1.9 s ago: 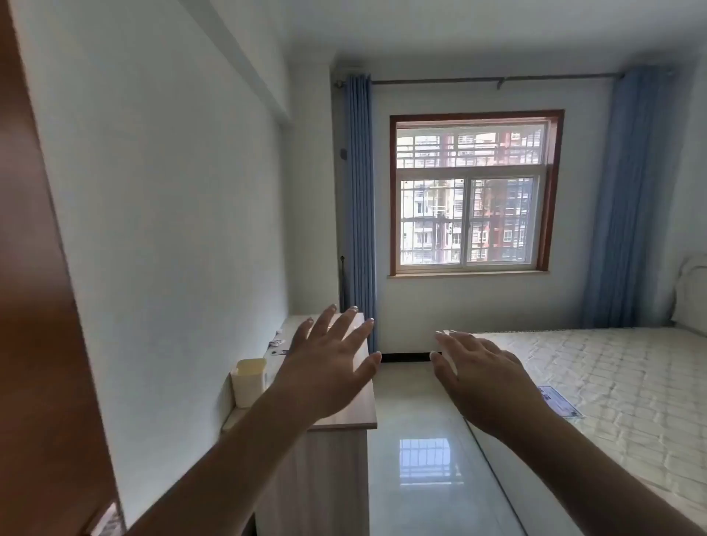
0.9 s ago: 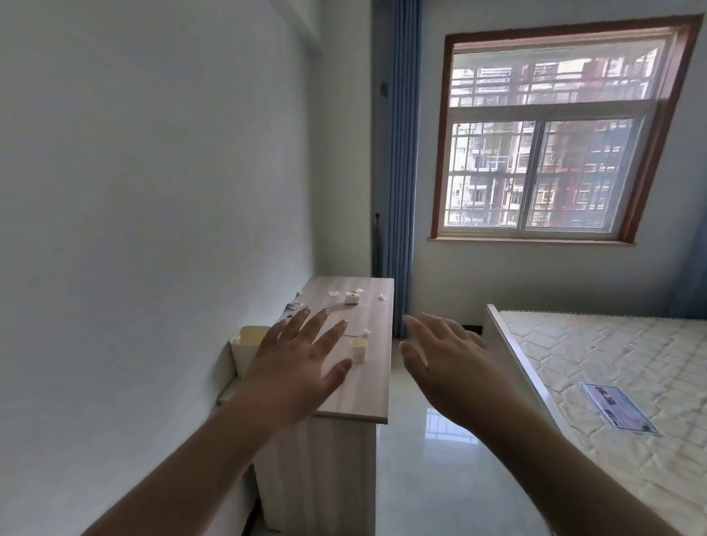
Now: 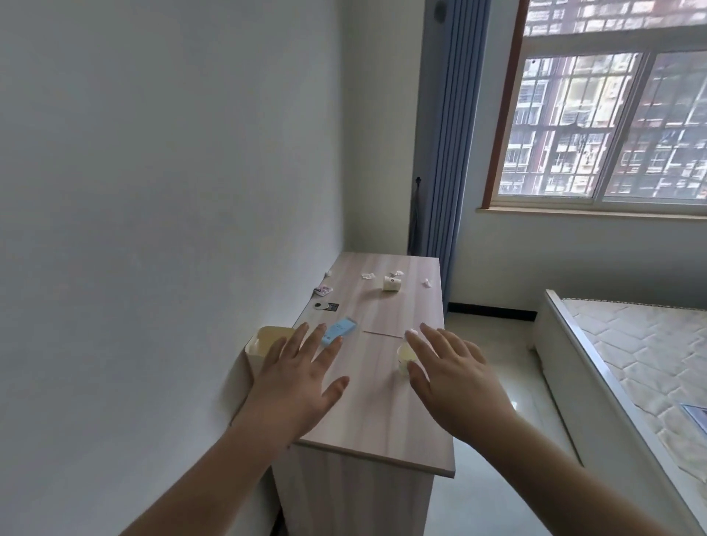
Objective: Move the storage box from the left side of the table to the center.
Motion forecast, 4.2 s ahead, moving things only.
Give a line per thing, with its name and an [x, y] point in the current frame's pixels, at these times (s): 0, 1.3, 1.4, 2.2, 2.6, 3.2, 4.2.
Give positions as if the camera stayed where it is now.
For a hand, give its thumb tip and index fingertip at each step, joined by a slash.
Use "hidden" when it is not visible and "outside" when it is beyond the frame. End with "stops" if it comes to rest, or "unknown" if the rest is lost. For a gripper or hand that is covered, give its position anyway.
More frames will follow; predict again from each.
cream square storage box: [268, 346] [268, 346] [268, 346] [275, 353] [285, 358] [290, 362] [284, 359]
left hand: [345, 369]/[338, 324] [265, 356]/[261, 341] [266, 358]/[262, 343] [272, 371]/[264, 353] [262, 355]/[250, 351] [264, 353]/[262, 363] [259, 349]/[259, 357]
right hand: [409, 360]/[407, 327] [285, 334]/[291, 318] [284, 335]/[292, 319] [291, 348]/[292, 343] [303, 351]/[300, 346] [306, 350]/[306, 345] [294, 355]/[288, 343]

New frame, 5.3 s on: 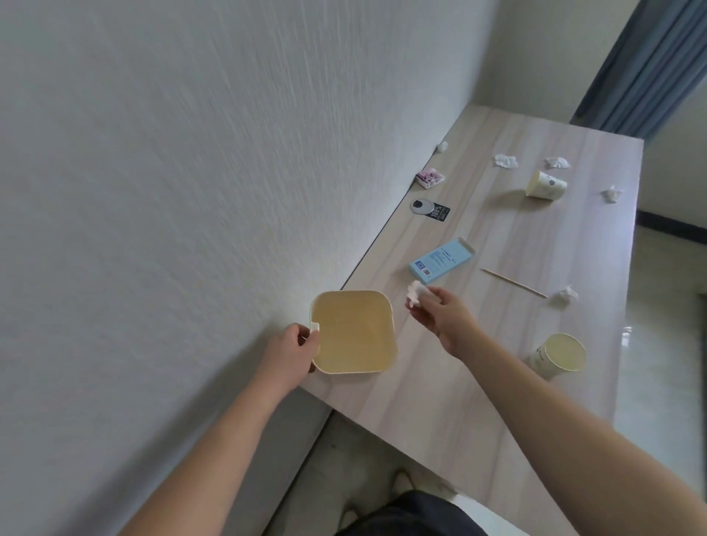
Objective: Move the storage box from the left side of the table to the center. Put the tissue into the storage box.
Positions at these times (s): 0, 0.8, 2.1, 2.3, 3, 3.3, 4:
cream square storage box: [352, 333] [408, 373] outside outside outside outside outside
left hand: [316, 329]/[315, 340] [374, 347]/[365, 359] outside outside outside outside outside
right hand: [418, 293]/[415, 293] [436, 387]/[423, 370] outside outside outside outside outside

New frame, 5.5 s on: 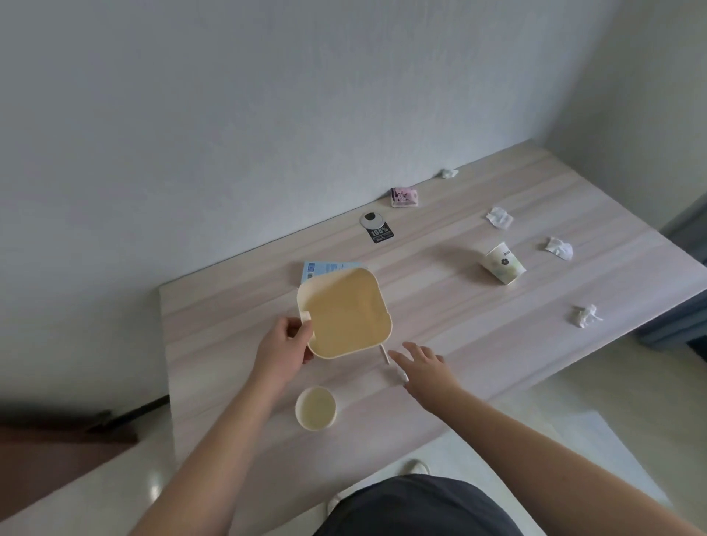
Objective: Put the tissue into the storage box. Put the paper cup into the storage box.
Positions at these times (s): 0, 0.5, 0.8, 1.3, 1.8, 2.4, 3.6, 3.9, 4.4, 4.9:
cream square storage box: [345, 314] [338, 321] [348, 324] [337, 326] [297, 335] [237, 362] [279, 351] [293, 351] [305, 360] [309, 371]
crumpled white tissue: [401, 374] [413, 358] [422, 346] [363, 331] hidden hidden hidden hidden hidden hidden
white paper cup: [316, 409] [316, 409] [316, 409] [316, 409] [316, 409] [316, 409] [343, 335] [318, 347] [303, 383] [296, 390]
left hand: [308, 321]/[307, 326] [301, 327]/[300, 333] [311, 327]/[310, 333] [302, 328]/[301, 335] [260, 343]/[258, 350] [203, 379]/[200, 385] [243, 357]/[240, 360] [260, 355]/[255, 360] [268, 364]/[263, 368] [270, 368]/[269, 372]
right hand: [407, 379]/[392, 347] [425, 381]/[413, 375] [423, 345]/[419, 340] [364, 338]/[361, 317] [349, 329]/[345, 308] [322, 387]/[325, 367] [370, 323]/[367, 322] [349, 330]/[344, 327] [332, 363]/[329, 372] [315, 365]/[310, 366]

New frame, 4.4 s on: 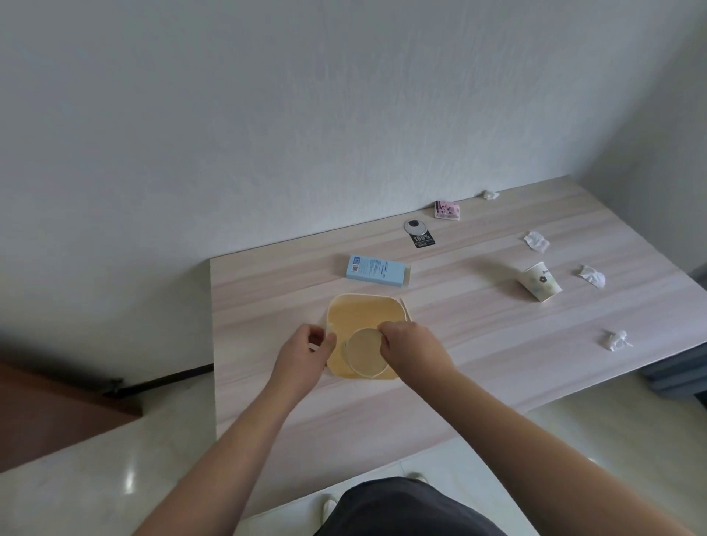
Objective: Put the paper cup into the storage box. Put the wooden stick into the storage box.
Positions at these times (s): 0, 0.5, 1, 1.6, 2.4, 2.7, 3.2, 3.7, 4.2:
cream square storage box: [365, 334] [371, 343] [362, 335] [348, 331] [363, 313] [369, 313] [375, 312] [359, 306] [335, 308]
white paper cup: [366, 351] [351, 362] [345, 355] [335, 349] [360, 325] [367, 325] [374, 324] [359, 322] [329, 327]
thin wooden stick: [404, 309] [404, 309] [404, 309] [404, 309] [404, 309] [423, 309] [433, 292] [384, 296] hidden
left hand: [331, 332]/[325, 336] [337, 335]/[332, 339] [329, 328]/[324, 333] [316, 325]/[312, 329] [332, 313]/[328, 314] [341, 315]/[336, 316] [347, 314]/[343, 318] [324, 307]/[326, 313] [305, 309]/[302, 313]
right hand: [394, 338]/[390, 345] [372, 341]/[364, 343] [373, 339]/[366, 339] [428, 309]/[427, 310] [429, 337]/[425, 335] [437, 340]/[433, 338] [445, 320]/[447, 322] [422, 306]/[424, 305] [346, 317]/[350, 321]

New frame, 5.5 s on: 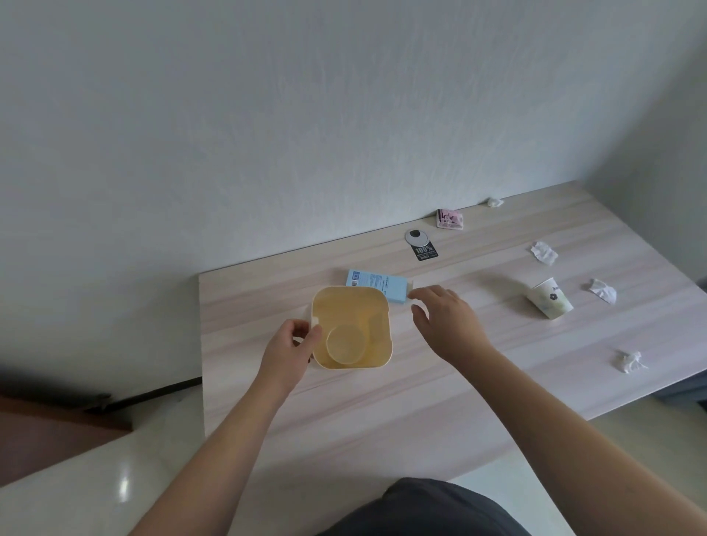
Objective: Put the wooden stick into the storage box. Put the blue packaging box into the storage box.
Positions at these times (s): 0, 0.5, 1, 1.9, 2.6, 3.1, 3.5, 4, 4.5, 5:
cream square storage box: [351, 327] [372, 315] [372, 313] [386, 320] [374, 326] [365, 331] [360, 335] [361, 335] [376, 346] [450, 361]
white paper cup: [346, 344] [371, 328] [371, 325] [385, 333] [368, 341] [360, 352] [359, 359] [359, 355] [371, 364] [442, 379]
blue packaging box: [379, 284] [379, 284] [379, 285] [427, 280] [406, 276] [385, 318] [367, 324] [365, 324] [381, 330] [458, 348]
left hand: [318, 325]/[314, 329] [341, 315]/[338, 320] [342, 317]/[337, 322] [355, 321]/[352, 326] [342, 326]/[338, 336] [336, 334]/[332, 343] [337, 338]/[332, 348] [327, 337]/[325, 347] [339, 341]/[336, 353] [414, 346]/[408, 355]
right hand: [417, 306]/[412, 294] [424, 285]/[423, 275] [411, 287]/[417, 293] [456, 291]/[453, 275] [454, 293]/[447, 275] [423, 335]/[418, 314] [376, 338]/[381, 323] [405, 320]/[393, 308] [423, 356]/[419, 329] [520, 397]/[528, 361]

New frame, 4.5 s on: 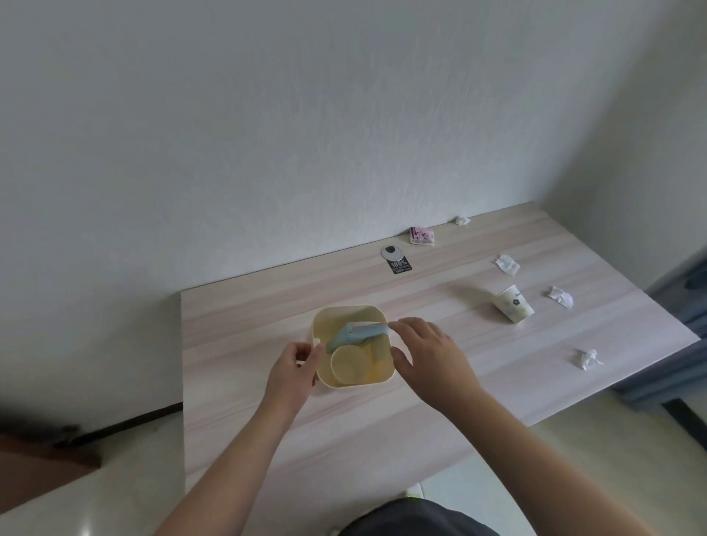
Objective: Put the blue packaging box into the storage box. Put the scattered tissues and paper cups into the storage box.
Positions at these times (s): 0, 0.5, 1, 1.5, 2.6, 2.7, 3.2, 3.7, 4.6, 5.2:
cream square storage box: [353, 346] [421, 356] [534, 389] [579, 403] [566, 306] [570, 293] [566, 258] [554, 248] [556, 253] [551, 258]
white paper cup: [349, 364] [415, 373] [530, 406] [586, 416] [572, 320] [576, 307] [575, 270] [564, 260] [565, 264] [560, 273]
blue packaging box: [358, 333] [428, 345] [546, 378] [589, 380] [576, 299] [579, 288] [564, 249] [548, 243] [550, 248] [546, 251]
crumpled white tissue: [560, 296] [560, 296] [560, 296] [560, 296] [560, 296] [560, 296] [560, 296] [560, 296] [582, 275] [596, 245]
left hand: [318, 343]/[316, 354] [388, 343]/[383, 353] [502, 367]/[491, 378] [547, 381]/[543, 396] [537, 296]/[535, 304] [543, 285]/[539, 292] [544, 259]/[547, 262] [535, 253]/[539, 258] [544, 256]/[535, 266] [539, 264]/[537, 272]
right hand: [395, 349]/[391, 326] [482, 383]/[488, 351] [633, 428]/[641, 396] [704, 446]/[706, 412] [617, 349]/[615, 328] [609, 345]/[604, 326] [582, 354]/[571, 344] [570, 297]/[568, 300] [580, 275]/[578, 275] [600, 245]/[601, 239]

